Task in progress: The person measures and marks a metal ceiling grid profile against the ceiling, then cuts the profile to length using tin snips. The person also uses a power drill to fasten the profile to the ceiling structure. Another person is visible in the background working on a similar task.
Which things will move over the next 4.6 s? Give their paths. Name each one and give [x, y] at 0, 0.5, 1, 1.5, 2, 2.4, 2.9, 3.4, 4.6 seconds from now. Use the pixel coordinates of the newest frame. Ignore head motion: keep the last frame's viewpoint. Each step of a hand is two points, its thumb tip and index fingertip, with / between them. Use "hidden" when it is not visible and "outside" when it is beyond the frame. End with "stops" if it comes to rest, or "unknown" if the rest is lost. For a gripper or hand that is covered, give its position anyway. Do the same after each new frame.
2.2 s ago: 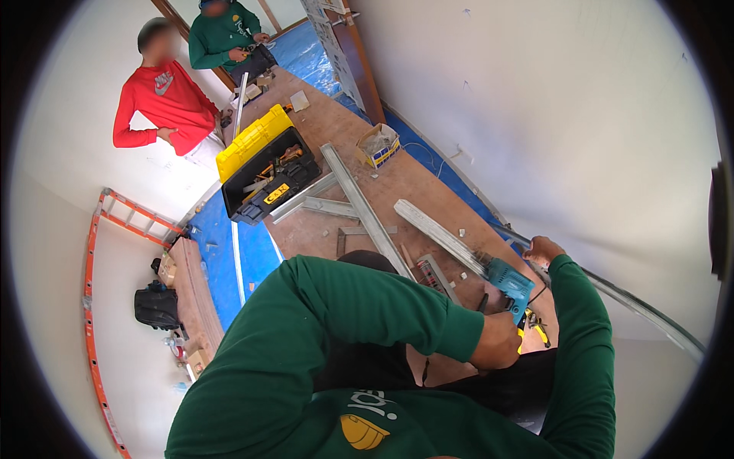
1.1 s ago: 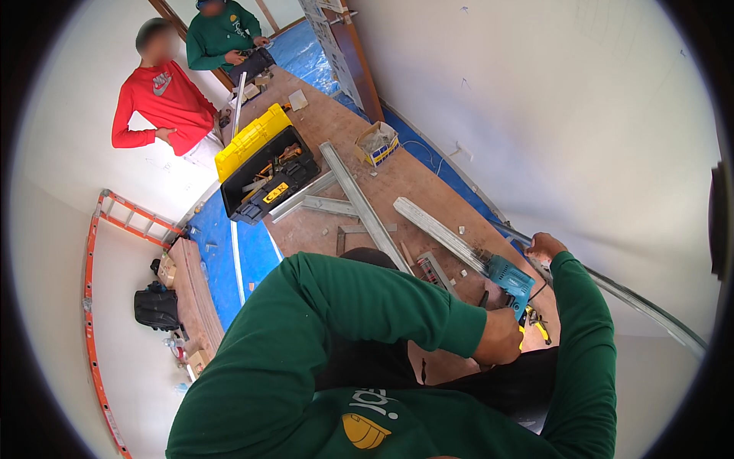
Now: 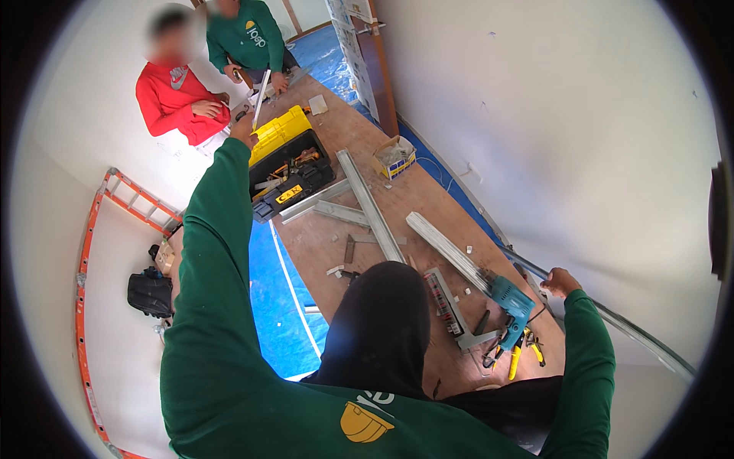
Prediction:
yellow and black tin snips: hidden [237, 67] [237, 67] [237, 76] [357, 99] [519, 128] [540, 123] [499, 130] [478, 164]
left hand: [255, 112]/[249, 117] [242, 106]/[217, 116] [255, 73]/[225, 79] [237, 69]/[233, 76] [332, 70]/[349, 69] [497, 120]/[499, 140] [506, 128]/[510, 149] [470, 104]/[493, 112] [230, 152]/[191, 156]
right hand: [540, 287]/[550, 283] [540, 283]/[548, 279] [542, 288]/[551, 284] [532, 277]/[539, 273] [471, 164]/[479, 139] [521, 161]/[505, 186] [545, 157]/[527, 189] [498, 176]/[494, 175] [488, 196]/[475, 191]

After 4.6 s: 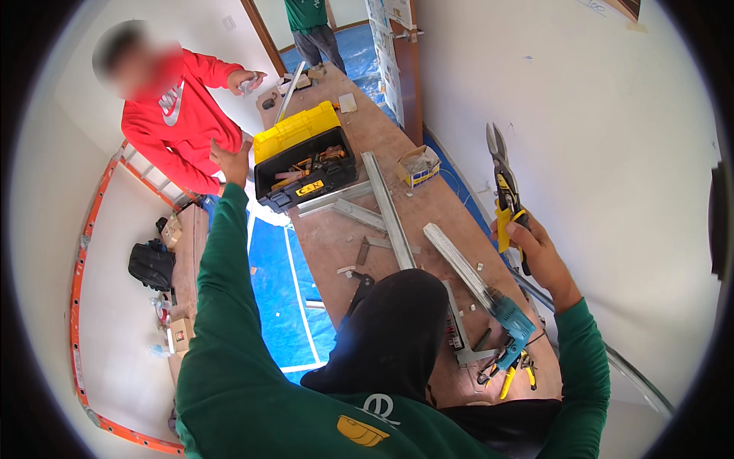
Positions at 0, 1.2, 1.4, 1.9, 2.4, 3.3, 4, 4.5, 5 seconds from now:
yellow and black tin snips: [506, 193] [535, 188] [577, 134] [599, 144] [602, 152] [555, 217] [534, 199] [513, 193] [516, 201]
short silver metal channel piece: [249, 84] [358, 137] [431, 69] [513, 49] [605, 100] [538, 90] [502, 66] [520, 70] [538, 82]
left hand: [251, 139]/[210, 140] [328, 116]/[353, 116] [370, 45]/[409, 42] outside [467, 19]/[510, 22] [495, 43]/[528, 56] [442, 29]/[482, 27] [479, 35]/[509, 38] [501, 42]/[536, 55]
right hand: [510, 225]/[497, 216] [514, 217]/[514, 207] [548, 157]/[548, 149] [569, 156]/[566, 139] [572, 157]/[570, 146] [557, 263]/[553, 235] [531, 251]/[525, 221] [515, 247]/[511, 223] [524, 259]/[516, 226]

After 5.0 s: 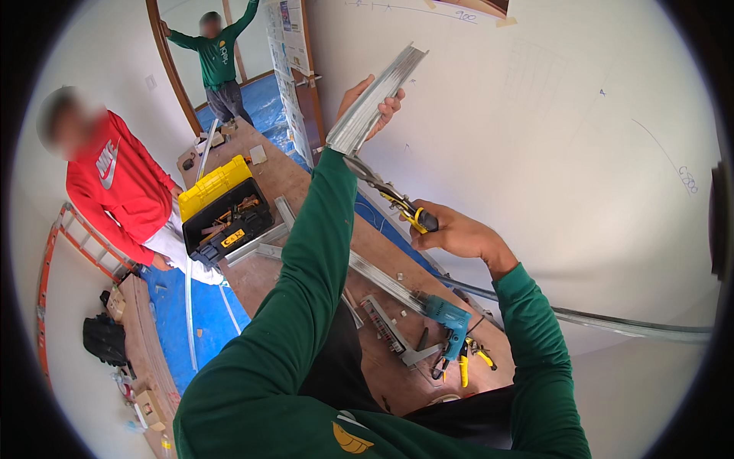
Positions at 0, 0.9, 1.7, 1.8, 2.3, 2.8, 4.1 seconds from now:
yellow and black tin snips: [396, 200] [383, 220] [380, 218] [385, 218] [391, 204] [424, 210] [413, 206]
short silver metal channel piece: [375, 100] [377, 103] [375, 100] [372, 98] [375, 99] [377, 94] [386, 109]
left hand: [369, 76]/[401, 79] [372, 77]/[404, 82] [370, 74]/[404, 79] [366, 72]/[400, 78] [373, 71]/[404, 82] [385, 67]/[398, 81] [390, 85]/[409, 95]
right hand: [417, 244]/[405, 222] [402, 266]/[387, 237] [402, 267]/[385, 239] [411, 264]/[399, 237] [406, 250]/[406, 231] [444, 251]/[439, 241] [434, 241]/[437, 209]

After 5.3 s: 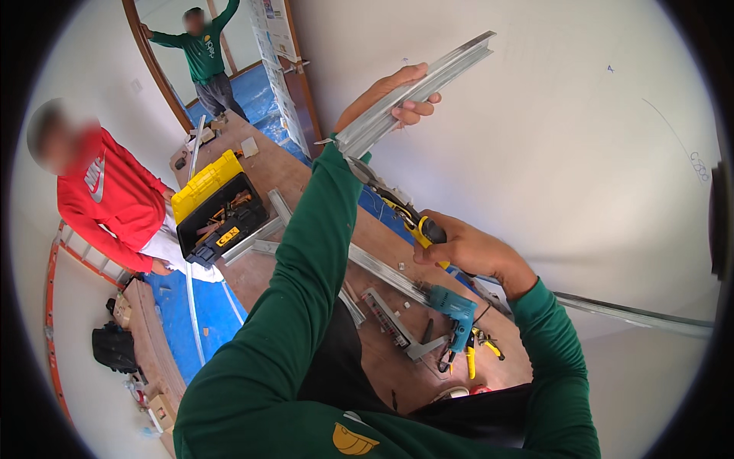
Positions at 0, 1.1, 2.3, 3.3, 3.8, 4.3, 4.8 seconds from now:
yellow and black tin snips: [401, 209] [411, 208] [424, 198] [410, 212] [401, 209] [399, 211] [395, 210]
short silver metal channel piece: [413, 93] [407, 87] [345, 71] [372, 64] [408, 80] [421, 94] [431, 97]
left hand: [419, 61]/[433, 85] [412, 60]/[428, 74] [341, 57]/[333, 58] [353, 57]/[398, 56] [397, 66]/[437, 72] [410, 79]/[447, 87] [420, 83]/[455, 95]
right hand: [420, 256]/[412, 235] [421, 253]/[418, 234] [447, 227]/[453, 204] [430, 258]/[415, 234] [419, 258]/[407, 232] [411, 259]/[406, 236] [407, 257]/[405, 239]

